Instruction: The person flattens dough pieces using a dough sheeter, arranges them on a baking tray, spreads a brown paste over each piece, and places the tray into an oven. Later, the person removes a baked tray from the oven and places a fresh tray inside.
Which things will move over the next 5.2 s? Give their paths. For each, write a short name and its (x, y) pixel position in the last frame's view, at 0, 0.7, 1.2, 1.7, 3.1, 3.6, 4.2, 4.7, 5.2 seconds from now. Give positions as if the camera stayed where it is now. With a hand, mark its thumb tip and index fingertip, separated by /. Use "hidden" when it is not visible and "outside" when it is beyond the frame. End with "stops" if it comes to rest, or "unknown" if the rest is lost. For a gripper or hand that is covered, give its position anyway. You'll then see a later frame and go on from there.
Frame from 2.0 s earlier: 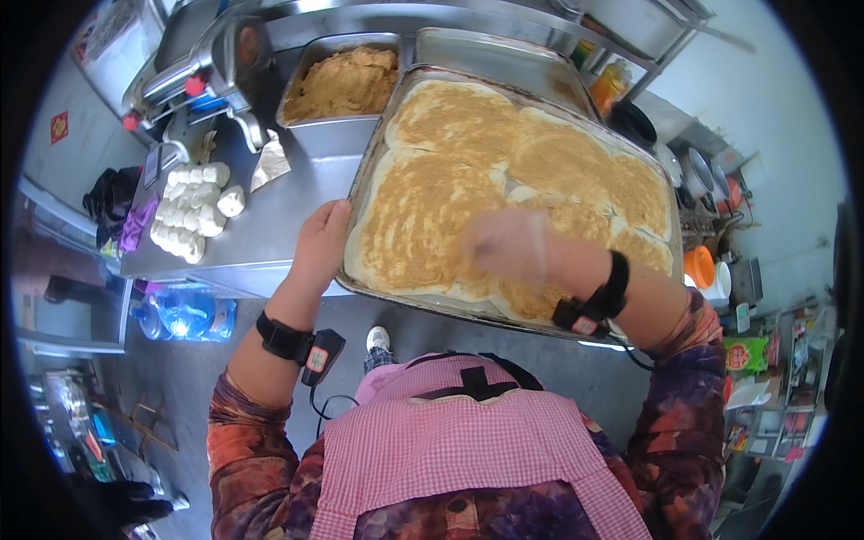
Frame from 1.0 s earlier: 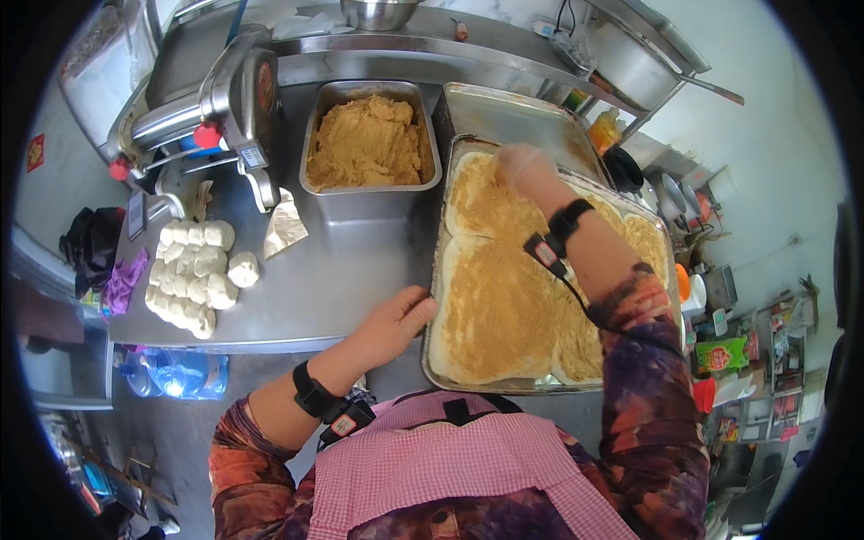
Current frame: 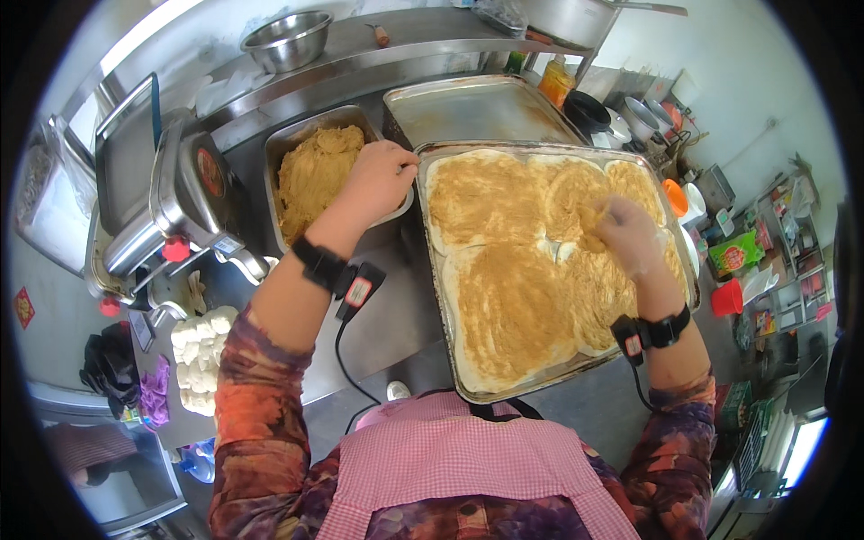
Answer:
baking tray of raw dough with brown paste: (551, 254) (553, 252) (554, 255) (548, 247) (548, 247) (548, 247) (548, 247) (548, 247) (592, 279)
lump of brown paste: (594, 220) (642, 292) (636, 286) (578, 197) (387, 194) (334, 236) hidden hidden hidden
left hand: (411, 170)/(411, 163) (410, 146)/(411, 140) (409, 159)/(413, 151) (342, 259)/(342, 229) (276, 360)/(280, 343) (234, 394)/(235, 380) (280, 371)/(285, 353) (415, 374)/(410, 332) (451, 355)/(437, 314)
right hand: (598, 227)/(589, 213) (644, 302)/(641, 288) (639, 294)/(636, 279) (573, 196)/(573, 192) (373, 186)/(393, 188) (321, 229)/(338, 237) (562, 169)/(517, 170) (671, 373)/(665, 360) (647, 328)/(640, 318)

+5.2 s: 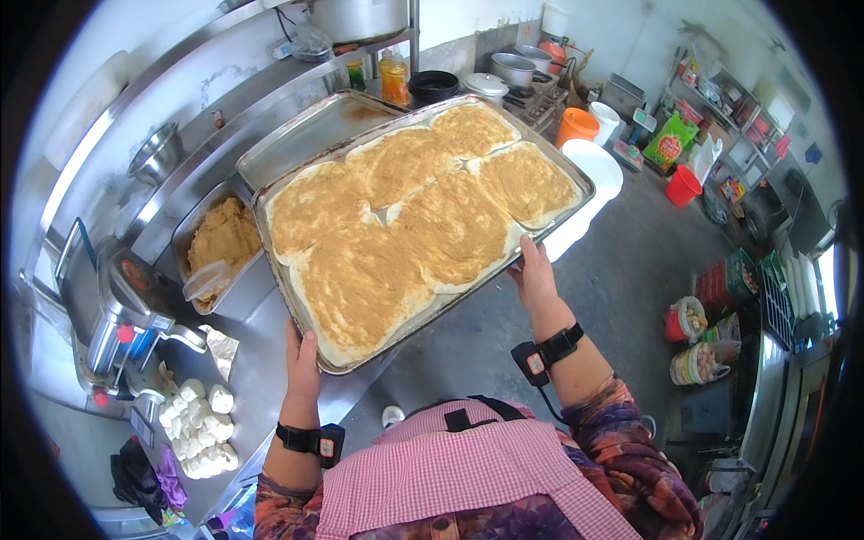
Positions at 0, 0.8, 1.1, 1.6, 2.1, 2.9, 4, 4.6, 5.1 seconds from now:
baking tray of raw dough with brown paste: (412, 216) (404, 220) (402, 224) (431, 220) (473, 224) (578, 245) (722, 304) (756, 336) (751, 363)
left hand: (309, 331)/(301, 306) (315, 325)/(318, 297) (308, 318)/(317, 293) (289, 295)/(309, 293) (296, 273)/(320, 263) (494, 162)/(522, 182) (683, 231)/(692, 249) (732, 297)/(735, 307) (721, 335)/(717, 332)
right hand: (523, 235)/(522, 231) (529, 245)/(527, 243) (526, 251)/(524, 249) (503, 267)/(507, 261) (518, 292)/(527, 277) (563, 313)/(571, 313) (714, 375)/(711, 374) (673, 496)/(670, 499) outside

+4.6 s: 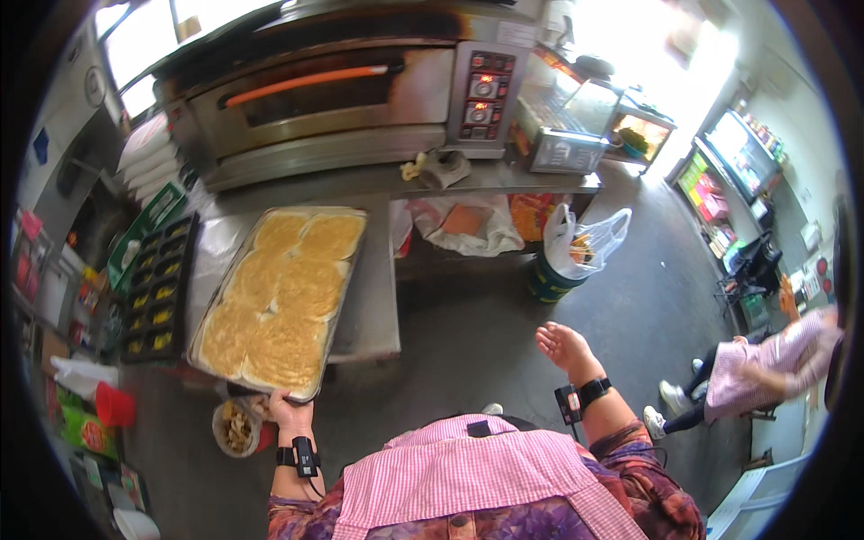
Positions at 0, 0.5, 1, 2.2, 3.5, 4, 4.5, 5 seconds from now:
baking tray of raw dough with brown paste: (281, 297) (301, 272) (306, 232) stops
metal tongs: hidden (505, 149) (505, 149) (505, 149) (497, 170) (520, 183) (565, 216) (582, 225)
left hand: (286, 389)/(282, 368) (316, 361)/(314, 367) (290, 305)/(292, 301) (364, 222)/(358, 214) (396, 247)/(391, 244) (399, 195)/(403, 198) (415, 183)/(418, 188) (410, 158)/(414, 153)
right hand: (550, 327)/(546, 324) (613, 233)/(610, 228) (624, 60)/(621, 53) outside (502, 186)/(502, 170) (532, 199)/(530, 186) (577, 235)/(577, 224) (595, 251)/(595, 238)

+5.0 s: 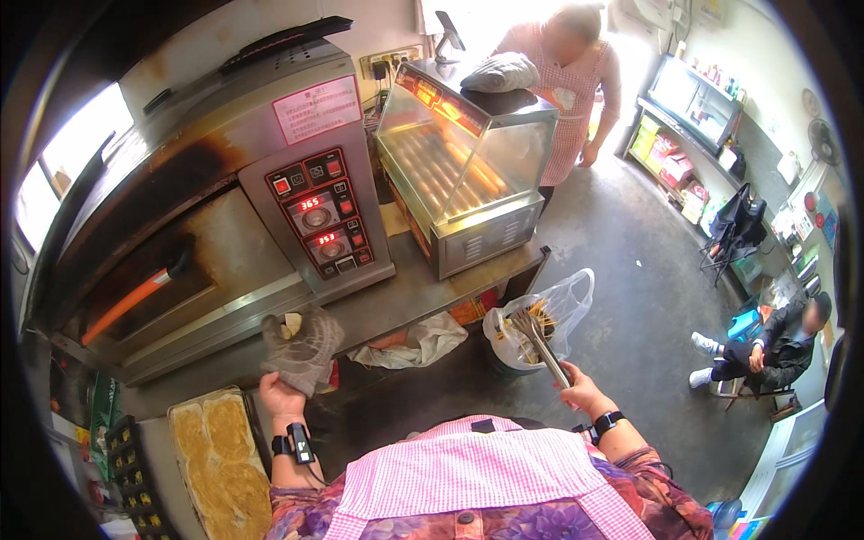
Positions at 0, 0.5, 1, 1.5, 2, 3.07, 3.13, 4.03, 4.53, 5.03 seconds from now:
left hand: (273, 373)/(280, 352) (222, 436)/(229, 410) (209, 433)/(222, 405) (159, 330)/(183, 310) (163, 272)/(158, 269) (158, 264)/(160, 258) (157, 264)/(160, 259) (155, 262)/(163, 260) stops
right hand: (563, 397)/(562, 364) (563, 393)/(557, 362) (566, 394)/(563, 363) (555, 391)/(557, 360) (549, 389)/(552, 356) (550, 398)/(553, 365) (550, 399)/(553, 366) (546, 406)/(547, 374) stops

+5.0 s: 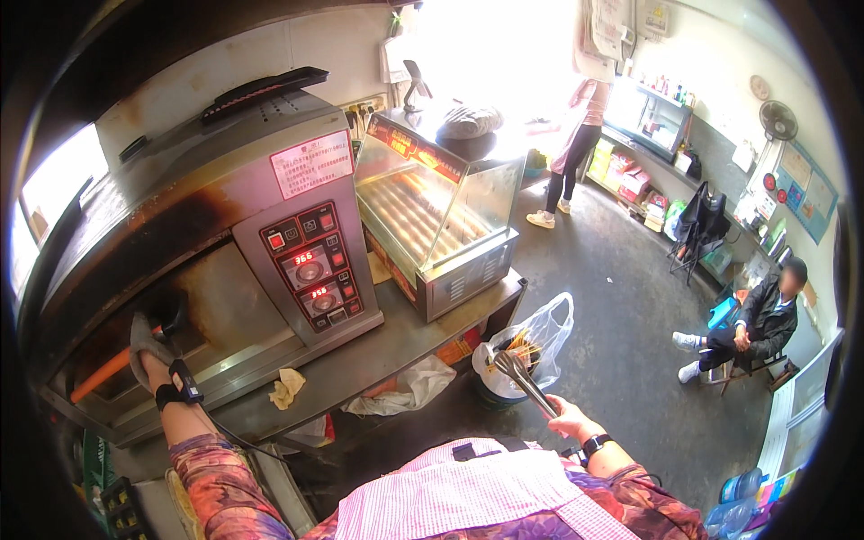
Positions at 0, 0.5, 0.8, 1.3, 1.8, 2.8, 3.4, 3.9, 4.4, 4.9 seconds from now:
metal tongs: (528, 386) (526, 387) (525, 388) (525, 388) (524, 390) (523, 391) (542, 392) (522, 374) (501, 376) (473, 369)
oven door with orange handle: (155, 348) (154, 346) (155, 347) (154, 345) (153, 345) (153, 345) (152, 344) (158, 384) (191, 417) (179, 419)
left hand: (138, 317)/(150, 319) (136, 316)/(153, 323) (138, 315)/(153, 329) (136, 317)/(150, 320) (139, 317)/(151, 321) (135, 318)/(146, 324) (156, 329)/(146, 325) (234, 423)/(231, 384) (277, 455)/(276, 451) (208, 422)/(188, 411)
right hand: (550, 427)/(545, 398) (549, 430)/(545, 400) (549, 429)/(545, 401) (549, 431)/(545, 402) (546, 430)/(544, 401) (547, 431)/(544, 403) (565, 428)/(561, 398) (559, 406)/(547, 376) (542, 399)/(525, 373) (519, 397)/(497, 369)

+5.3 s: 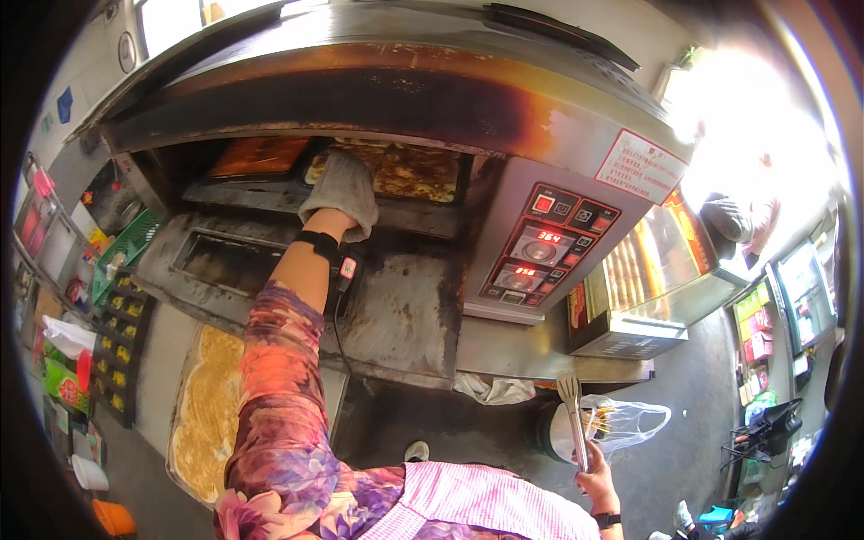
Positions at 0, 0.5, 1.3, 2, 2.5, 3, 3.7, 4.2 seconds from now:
baking tray of baked golden flatbreads: (391, 169) (382, 184) (334, 363) (290, 442) outside (142, 529) (556, 44) (584, 60)
metal tongs: (575, 423) (571, 419) (548, 398) (462, 377) (461, 402) (700, 331) (708, 236) (658, 285)
left hand: (357, 208)/(353, 189) (363, 224)/(359, 218) (291, 464)/(287, 447) (270, 532)/(265, 515) unknown
right hand: (577, 478)/(587, 443) (575, 476)/(585, 440) (575, 450)/(563, 412) (485, 411)/(479, 405) (537, 459)/(512, 428) (719, 407)/(699, 368) (720, 305)/(709, 279) (686, 374)/(664, 329)

